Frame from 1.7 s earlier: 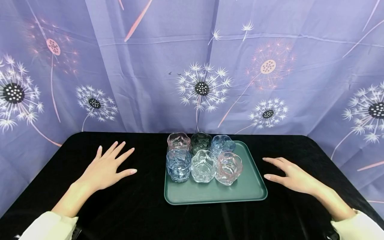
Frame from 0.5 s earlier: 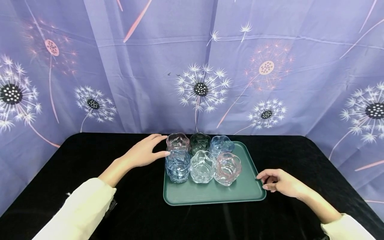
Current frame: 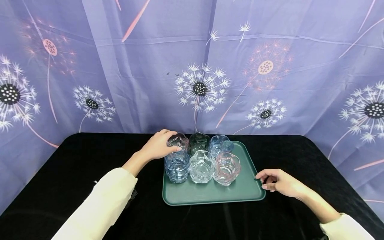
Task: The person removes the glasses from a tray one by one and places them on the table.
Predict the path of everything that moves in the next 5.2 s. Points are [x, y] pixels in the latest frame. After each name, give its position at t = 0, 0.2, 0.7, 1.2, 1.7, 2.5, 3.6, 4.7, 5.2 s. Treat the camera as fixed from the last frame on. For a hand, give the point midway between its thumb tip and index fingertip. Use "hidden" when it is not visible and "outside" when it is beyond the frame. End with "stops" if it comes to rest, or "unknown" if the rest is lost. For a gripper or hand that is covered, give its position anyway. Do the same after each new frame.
pink glass: [178, 144] [178, 144] [177, 144] [177, 144] [177, 144] [176, 141] [123, 142] [108, 146] [109, 146]
left hand: [181, 141] [182, 140] [182, 139] [181, 139] [181, 141] [180, 137] [126, 136] [109, 139] [109, 139]

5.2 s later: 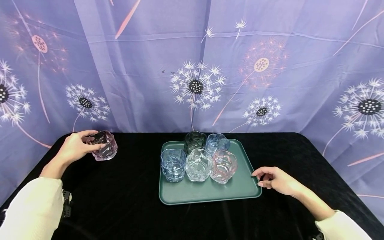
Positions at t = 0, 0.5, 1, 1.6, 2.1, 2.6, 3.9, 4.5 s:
left hand: [103, 138] [103, 138] [102, 134] [123, 137] [152, 148] [173, 159] [181, 160] [180, 160]

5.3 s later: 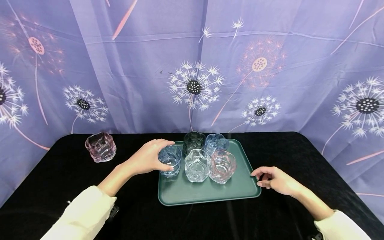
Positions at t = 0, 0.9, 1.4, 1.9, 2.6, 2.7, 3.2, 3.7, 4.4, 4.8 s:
blue glass: [170, 161] [146, 148] [135, 144] [131, 142] [127, 142] stops
left hand: [175, 155] [150, 142] [140, 138] [135, 136] [131, 136] [131, 136] [131, 135] [132, 134] [139, 132] [145, 133]

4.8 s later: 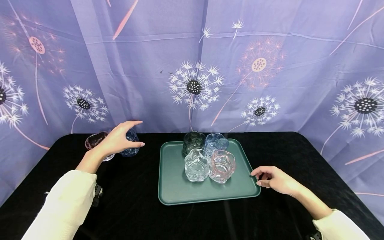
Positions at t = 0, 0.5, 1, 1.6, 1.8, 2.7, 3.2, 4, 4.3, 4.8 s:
left hand: [145, 132] [159, 134] [179, 137] [196, 139] [198, 138] [201, 137] [201, 137] [201, 137] stops

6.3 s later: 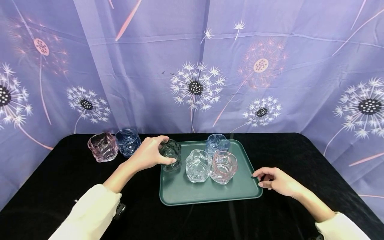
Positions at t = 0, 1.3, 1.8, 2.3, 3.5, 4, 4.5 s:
dark smoky glass: [170, 155] [112, 167] [97, 167] [93, 167] stops
left hand: [174, 150] [116, 159] [101, 159] [96, 159] [94, 156] [91, 153] [104, 147]

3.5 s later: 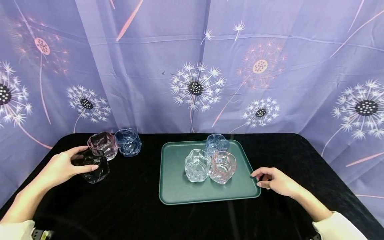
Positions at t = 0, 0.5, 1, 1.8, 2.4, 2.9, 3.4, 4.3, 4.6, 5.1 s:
left hand: [94, 156] [91, 152] [104, 146] [146, 146] [173, 155] [194, 162] [204, 160] stops

